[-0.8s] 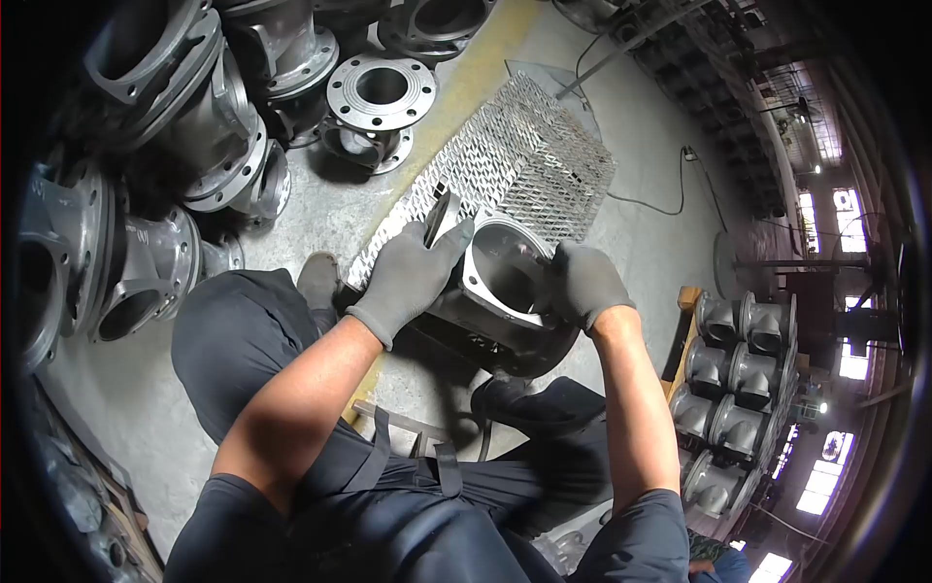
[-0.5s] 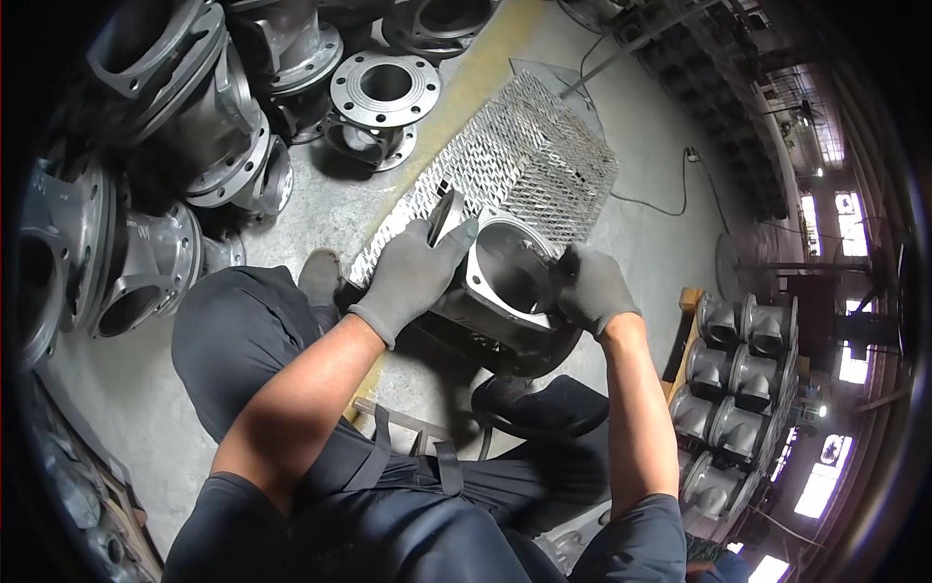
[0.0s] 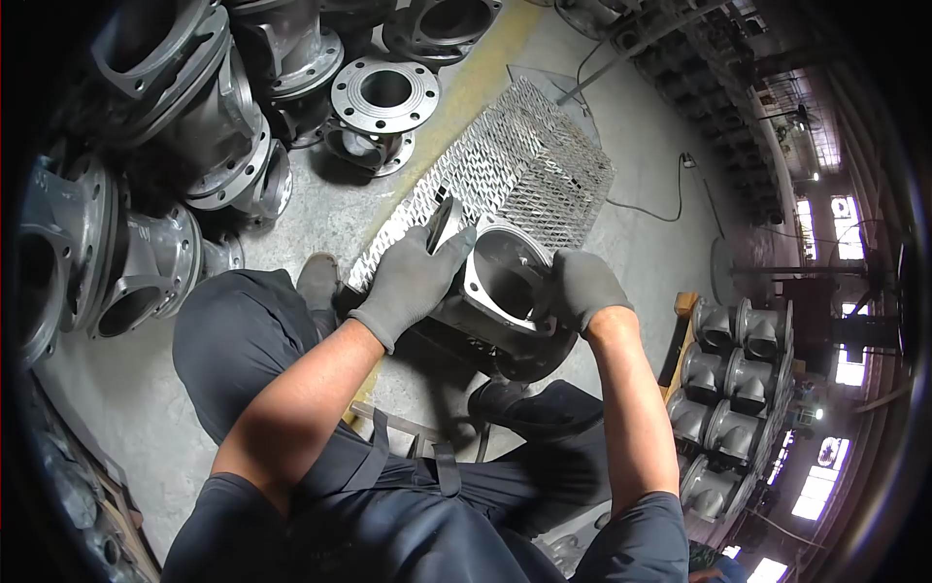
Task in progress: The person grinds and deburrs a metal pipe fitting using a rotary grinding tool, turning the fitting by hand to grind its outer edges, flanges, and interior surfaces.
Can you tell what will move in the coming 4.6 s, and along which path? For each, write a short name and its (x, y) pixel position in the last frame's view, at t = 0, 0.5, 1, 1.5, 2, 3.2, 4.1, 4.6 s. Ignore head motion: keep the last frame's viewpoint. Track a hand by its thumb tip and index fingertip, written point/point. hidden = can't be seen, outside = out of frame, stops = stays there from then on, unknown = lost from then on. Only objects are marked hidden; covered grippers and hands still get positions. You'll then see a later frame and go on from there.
grey flanged metal pipe fitting: (498, 299) (496, 300) (493, 301) (496, 296) (462, 283) (537, 288) (516, 280) (520, 281)
rotary grinding tool with black hose: (550, 302) (548, 304) (545, 306) (591, 321) hidden (555, 329) (530, 341) (542, 337)
left hand: (468, 234)/(435, 252) (466, 235)/(434, 250) (464, 237)/(437, 253) (438, 241)/(445, 262) (494, 327)/(478, 283) (533, 306)/(515, 257) (511, 321)/(489, 253) (509, 348)/(476, 253)
right hand: (549, 279)/(557, 276) (550, 280)/(554, 279) (554, 282)/(556, 282) (585, 314)/(577, 318) (516, 328)/(516, 322) (561, 323)/(554, 310) (529, 352)/(539, 323) (539, 362)/(543, 334)

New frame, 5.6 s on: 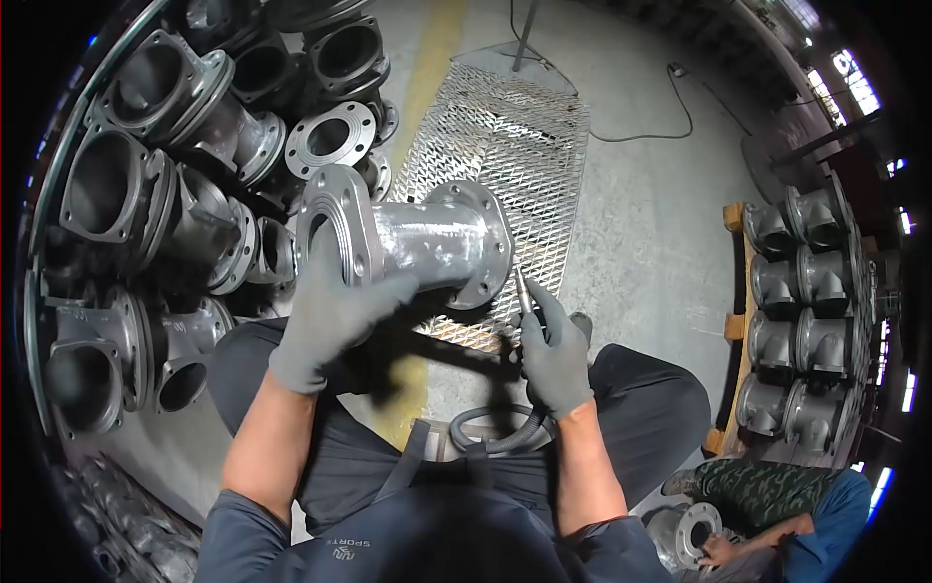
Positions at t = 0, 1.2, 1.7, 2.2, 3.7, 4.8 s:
grey flanged metal pipe fitting: (411, 245) (398, 279) (401, 276) (398, 273) (391, 271) (383, 270)
rotary grinding tool with black hose: (526, 303) (480, 308) (468, 312) (473, 277) (394, 324) (495, 252)
left hand: (400, 283)/(367, 227) (377, 269)/(359, 230) (375, 257)/(365, 235) (356, 280)/(365, 237) (338, 237)/(339, 210) (326, 246)/(297, 223)
right hand: (527, 320)/(528, 290) (476, 321)/(474, 286) (463, 330)/(473, 291) (476, 277)/(464, 253) (398, 358)/(403, 310) (458, 266)/(465, 262)

